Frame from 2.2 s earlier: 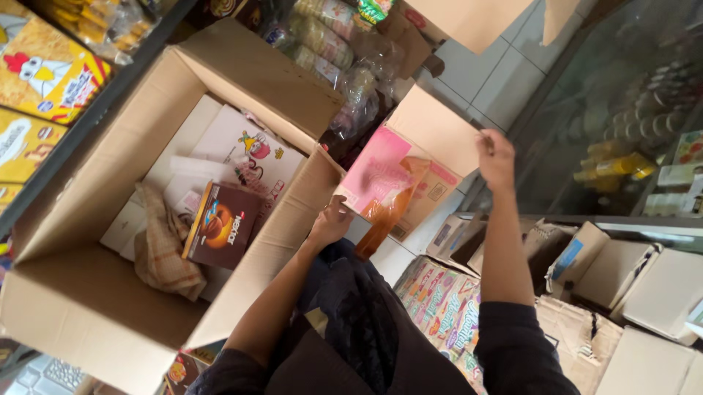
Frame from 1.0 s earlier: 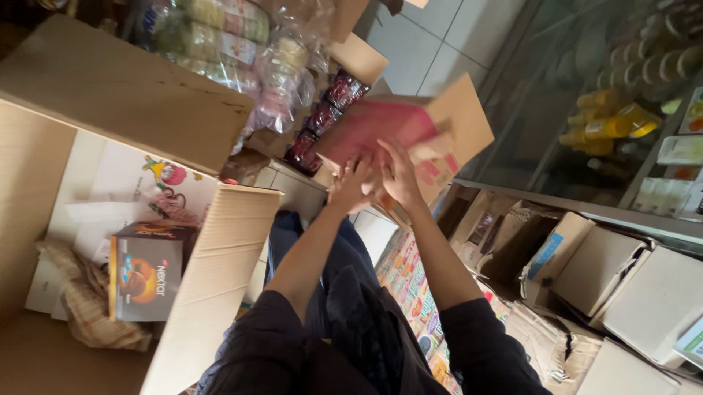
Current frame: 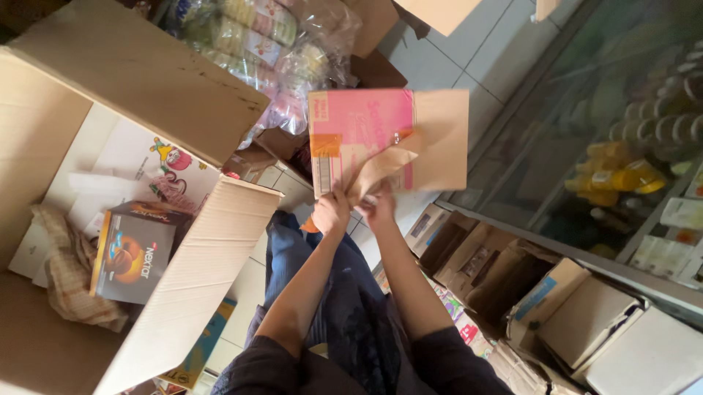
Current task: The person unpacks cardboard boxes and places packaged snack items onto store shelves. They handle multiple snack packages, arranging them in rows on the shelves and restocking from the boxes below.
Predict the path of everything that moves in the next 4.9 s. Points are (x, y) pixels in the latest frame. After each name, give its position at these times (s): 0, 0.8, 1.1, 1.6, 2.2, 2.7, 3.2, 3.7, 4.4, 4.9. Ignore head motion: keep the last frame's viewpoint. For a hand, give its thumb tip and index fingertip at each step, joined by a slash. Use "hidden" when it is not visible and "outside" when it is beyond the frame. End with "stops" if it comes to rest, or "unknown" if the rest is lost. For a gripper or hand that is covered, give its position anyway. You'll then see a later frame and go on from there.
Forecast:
pink printed cardboard box: (379, 143) (388, 160) (391, 156) (386, 153) (386, 159) (386, 159) (404, 171) (415, 174) (326, 288) (305, 286)
left hand: (339, 175)/(338, 195) (332, 174)/(309, 168) (334, 178)/(318, 168) (326, 175)/(316, 168) (326, 187)/(316, 167) (331, 171)/(317, 164) (356, 175)/(348, 150) (361, 129)/(365, 102) (337, 179)/(298, 154) (292, 163)/(263, 171)
right hand: (390, 170)/(375, 166) (329, 145)/(326, 104) (327, 146)/(326, 105) (319, 145)/(320, 99) (325, 175)/(322, 149) (325, 161)/(320, 146) (355, 148)/(360, 147) (408, 119)/(428, 113) (273, 377)/(295, 340) outside/(266, 359)

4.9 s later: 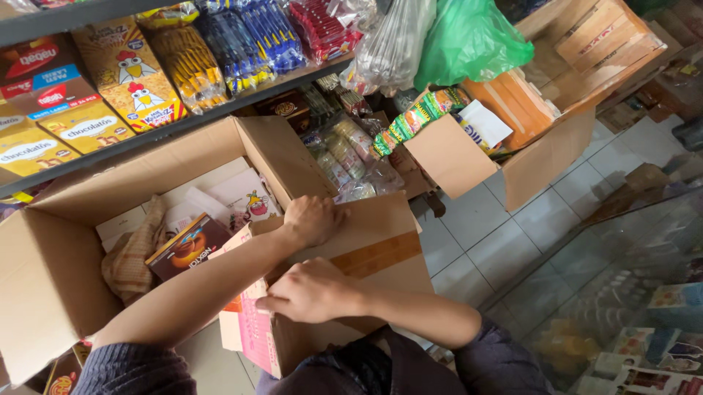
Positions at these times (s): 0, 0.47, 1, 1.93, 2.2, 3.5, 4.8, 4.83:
pink printed cardboard box: (324, 280) (318, 271) (310, 278) (302, 256) (289, 260) (261, 259) (196, 274) (197, 269)
left hand: (347, 210)/(323, 213) (339, 205)/(318, 208) (322, 201)/(300, 205) (278, 205)/(260, 213) (258, 212)/(246, 216) (249, 285)/(257, 261) (6, 273)/(31, 278) outside/(27, 275)
right hand: (260, 305)/(285, 305) (284, 286)/(308, 297) (379, 198)/(382, 220) (564, 110)/(547, 110) (593, 85)/(565, 72) (306, 307)/(324, 285) (485, 262)/(440, 262) (478, 255)/(433, 261)

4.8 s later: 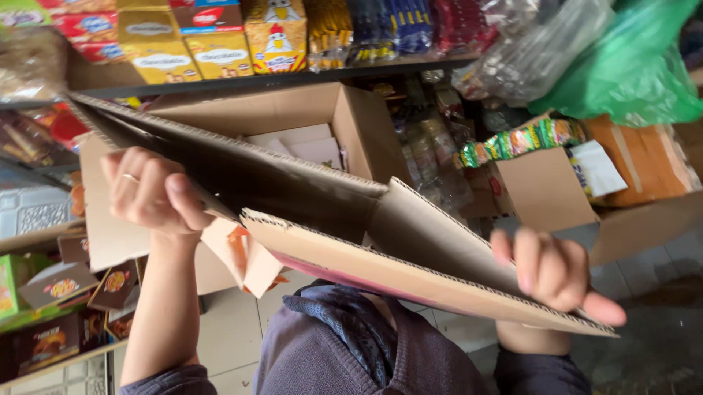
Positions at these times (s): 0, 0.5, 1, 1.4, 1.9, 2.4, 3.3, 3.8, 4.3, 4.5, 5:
pink printed cardboard box: (346, 233) (387, 189) (577, 233) outside outside outside outside hidden hidden hidden hidden
left hand: (173, 174)/(181, 184) (134, 84)/(166, 112) (400, 62)/(380, 37) (500, 138)/(491, 108) (508, 184)/(501, 158) (503, 204)/(497, 181) (458, 230)/(459, 218) (403, 275)/(396, 264) (377, 257)/(358, 245) (371, 248)/(346, 239) (355, 250)/(343, 258)
right hand: (634, 319)/(569, 305) (480, 272)/(498, 220) (645, 346)/outside outside outside (613, 140)/(644, 108) (529, 201)/(554, 175) (444, 258)/(459, 246) (438, 258)/(453, 252) (450, 250)/(478, 241) (444, 245)/(444, 250)

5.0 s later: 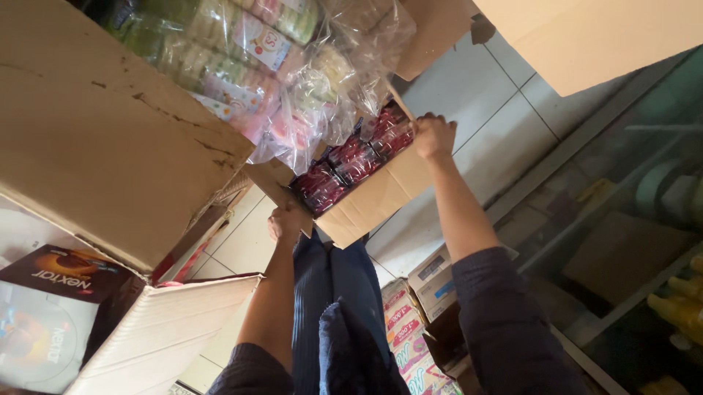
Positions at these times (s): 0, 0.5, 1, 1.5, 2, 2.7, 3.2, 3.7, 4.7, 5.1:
open carton of red snack packs: (354, 167) (369, 202) (402, 242) (475, 347) outside outside outside outside outside outside
clear pack of red snack bars: (354, 159) (371, 199) (402, 240) (481, 353) outside outside outside outside outside outside
left hand: (291, 195)/(287, 207) (308, 225)/(303, 233) (316, 253)/(311, 266) (307, 350)/(317, 344) outside outside outside outside outside unknown
right hand: (407, 115)/(411, 120) (431, 169)/(441, 175) (495, 215)/(504, 227) (679, 354)/(691, 360) unknown

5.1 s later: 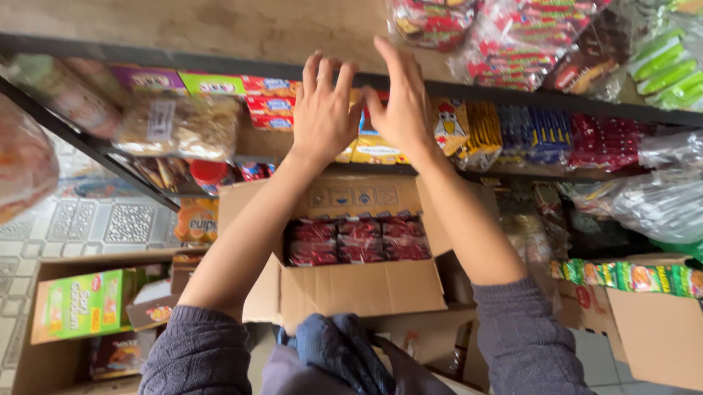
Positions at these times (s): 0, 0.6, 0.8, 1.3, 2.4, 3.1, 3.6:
left hand: (359, 103)/(353, 64) outside outside outside outside (267, 51)/(258, 6) (339, 166)/(342, 131)
right hand: (370, 91)/(381, 44) outside outside (318, 6)/outside outside (273, 64)/outside (369, 171)/(371, 144)

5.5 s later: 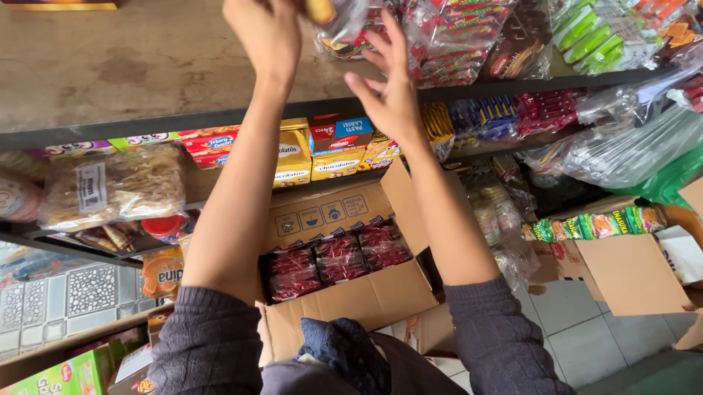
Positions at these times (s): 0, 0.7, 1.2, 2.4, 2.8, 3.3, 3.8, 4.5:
clear bag of dark snack packets: (335, 13) (137, 46) (158, 90) stops
left hand: outside (115, 77)/(118, 90) (236, 152)/(193, 140) (339, 275)/(329, 245) (351, 285)/(325, 241) (348, 269)/(325, 240) (337, 261)/(326, 239) (332, 251)/(326, 233)
right hand: (348, 79)/(386, 19) (196, 92)/(181, 29) (269, 157)/(255, 127) (367, 260)/(371, 246) (366, 262)/(370, 245) (351, 263)/(363, 259) (339, 264)/(356, 265) (335, 256)/(341, 258)

